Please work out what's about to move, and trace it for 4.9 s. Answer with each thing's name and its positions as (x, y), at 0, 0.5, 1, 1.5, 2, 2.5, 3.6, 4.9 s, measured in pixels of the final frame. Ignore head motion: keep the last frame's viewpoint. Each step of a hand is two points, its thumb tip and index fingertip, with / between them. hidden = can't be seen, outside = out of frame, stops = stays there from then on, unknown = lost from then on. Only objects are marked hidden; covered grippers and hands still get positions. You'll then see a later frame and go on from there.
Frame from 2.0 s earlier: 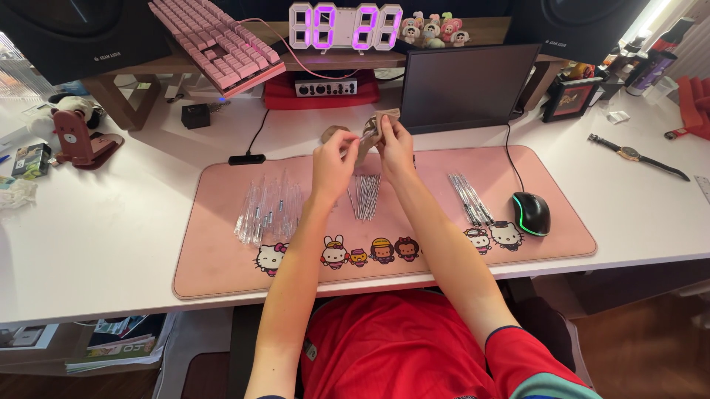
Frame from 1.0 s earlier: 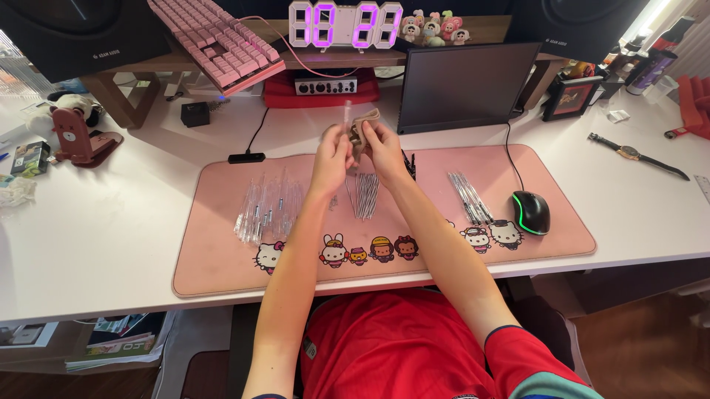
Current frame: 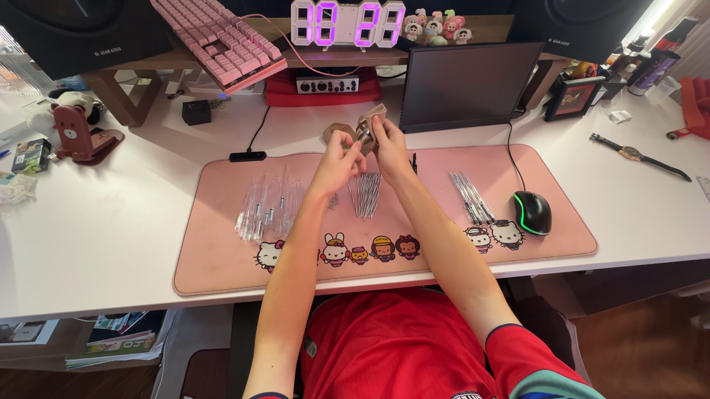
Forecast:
clear pen barrel: (358, 139) (359, 138) (359, 138) (360, 139) (362, 139) (364, 139) (368, 124) (323, 96)
left hand: (358, 142)/(355, 143) (357, 142)/(354, 142) (361, 145)/(357, 145) (361, 147)/(358, 147) (359, 146)/(356, 148) (361, 147)/(357, 148) (362, 140)/(361, 150) (315, 70)/(326, 75)

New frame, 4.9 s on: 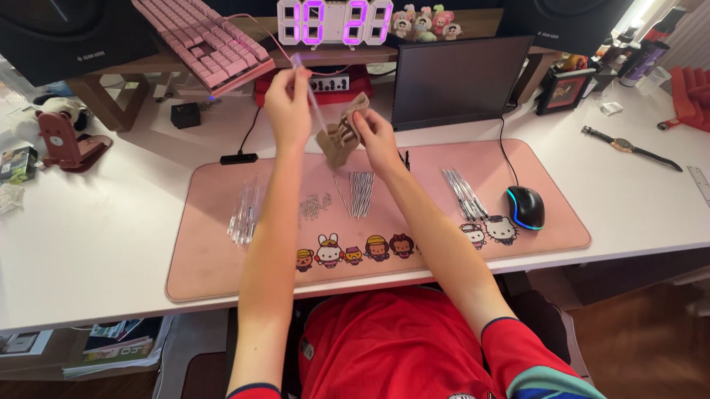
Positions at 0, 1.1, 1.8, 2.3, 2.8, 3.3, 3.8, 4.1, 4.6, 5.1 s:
clear pen barrel: (309, 95) (284, 131) (273, 131) (319, 131) (338, 157) stops
left hand: (300, 70)/(311, 74) (272, 110)/(280, 121) (258, 109)/(268, 122) (320, 119)/(329, 123) (351, 141)/(356, 146) (355, 147)/(359, 152) (355, 146)/(358, 154) (353, 145)/(357, 152) (351, 143)/(355, 151) (348, 141)/(353, 150)
right hand: (355, 114)/(349, 121) (317, 173)/(319, 175) (306, 183)/(311, 181) (349, 141)/(343, 133) (367, 132)/(366, 124) (367, 131)/(365, 126) (365, 131)/(364, 126) (363, 134)/(360, 130) (359, 136)/(356, 132) (359, 137)/(353, 132)

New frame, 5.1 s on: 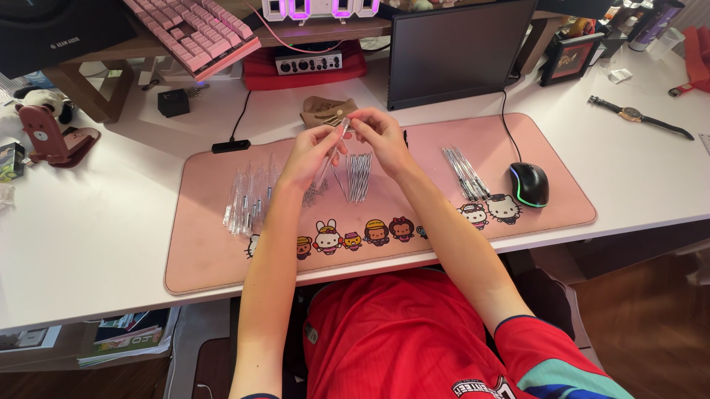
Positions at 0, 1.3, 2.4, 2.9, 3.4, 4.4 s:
clear pen barrel: (333, 149) (307, 141) (338, 179) stops
white pen ink refill: (338, 183) hidden (339, 113) (293, 104) (306, 94) (336, 101)
left hand: (343, 127)/(348, 136) (308, 115)/(300, 114) (329, 123)/(335, 142) (301, 122)/(307, 125) (314, 117)/(316, 120) (330, 127)/(328, 125)
right hand: (354, 121)/(348, 116) (332, 172)/(337, 167) (343, 110)/(340, 112) (311, 123)/(312, 113) (339, 93)/(337, 91) (328, 117)/(329, 123)

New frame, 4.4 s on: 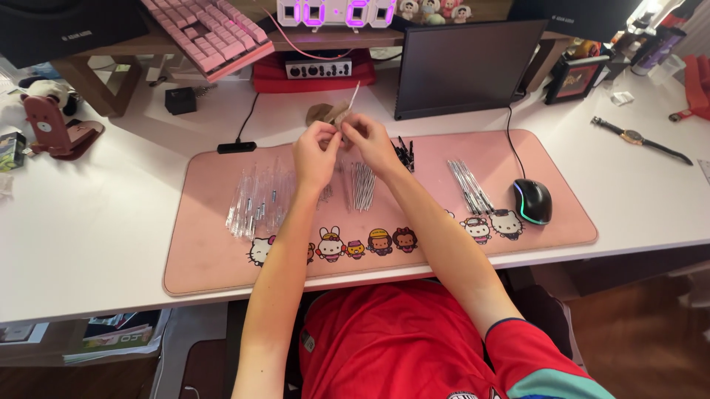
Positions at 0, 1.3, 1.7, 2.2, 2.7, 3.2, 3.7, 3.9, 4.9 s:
white pen ink refill: (348, 109) (352, 110) (358, 117) (353, 116) (353, 118) (354, 125) (355, 125) (354, 125) (348, 124)
left hand: (340, 135)/(339, 132) (343, 135)/(344, 136) (349, 139)/(349, 139) (347, 136)/(347, 138) (345, 137)/(346, 139) (348, 139)/(350, 143) (350, 139)/(352, 142) (346, 139)/(347, 142) (345, 139)/(345, 142)
right hand: (339, 124)/(339, 130) (344, 118)/(345, 126) (365, 108)/(360, 118) (349, 117)/(349, 125) (355, 113)/(353, 125) (362, 110)/(356, 119) (366, 108)/(361, 117) (364, 109)/(359, 118) (353, 115)/(351, 126)

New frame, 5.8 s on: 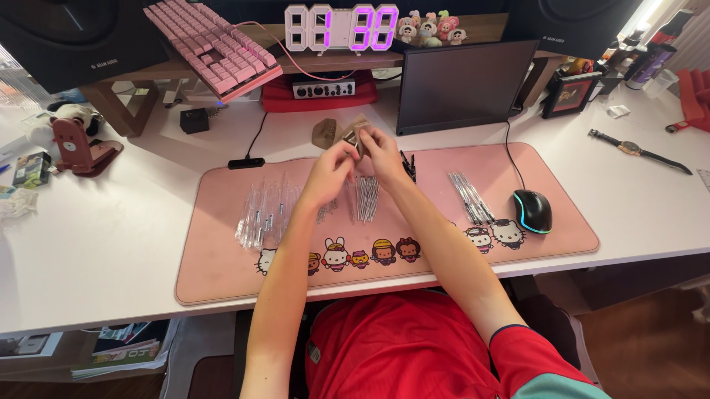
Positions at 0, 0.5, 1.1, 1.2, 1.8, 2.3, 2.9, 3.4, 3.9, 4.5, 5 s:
white pen ink refill: (356, 144) (355, 154) (350, 140) (342, 140) (345, 142) (354, 136) (360, 143) (352, 135) (351, 135) (360, 143) (353, 136)
left hand: (351, 161)/(360, 159) (342, 164)/(367, 151) (352, 146)/(360, 139) (349, 141)/(355, 138) (351, 146)/(347, 146) (355, 153)/(352, 154) (359, 157)/(358, 159) (354, 155)/(351, 158) stops
right hand: (362, 131)/(357, 140) (363, 131)/(359, 137) (366, 127)/(359, 131) (368, 127)/(362, 129) (344, 137)/(340, 140) (358, 131)/(356, 139) (370, 125)/(365, 134) (351, 136)/(351, 145) (351, 135)/(351, 145) (368, 123)/(362, 134) (351, 135)/(351, 145)

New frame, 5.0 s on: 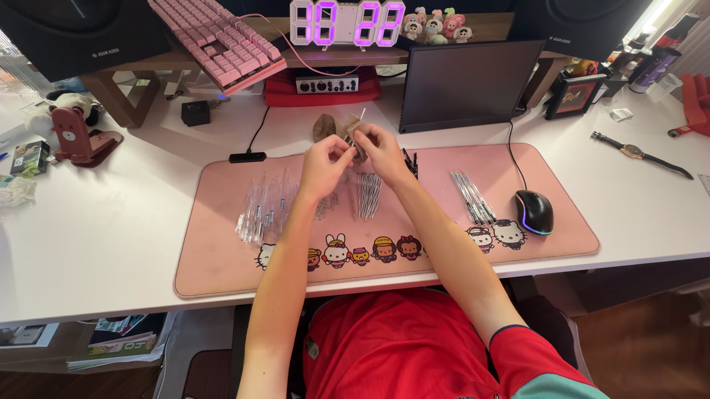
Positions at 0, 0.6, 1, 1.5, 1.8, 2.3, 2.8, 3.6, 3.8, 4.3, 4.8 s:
white pen ink refill: (355, 132) (352, 129) (356, 135) (359, 127) (356, 122) (355, 128) (354, 130) (332, 118) (317, 113) (320, 118) (354, 132)
left hand: (356, 150)/(353, 153) (353, 149)/(350, 151) (357, 154)/(352, 155) (354, 145)/(353, 148) (350, 146)/(349, 146) (354, 146)/(355, 148) (354, 148)/(351, 149) (330, 131)/(333, 137) (318, 124)/(320, 131) (320, 125)/(322, 131) (353, 144)/(352, 146)
right hand: (353, 131)/(353, 141) (349, 134)/(348, 144) (361, 126)/(358, 136) (357, 128)/(353, 138) (349, 133)/(349, 142) (354, 128)/(352, 139) (352, 131)/(351, 141) (354, 90)/(354, 96) (347, 102)/(350, 99) (334, 145)/(334, 133) (373, 121)/(362, 123)

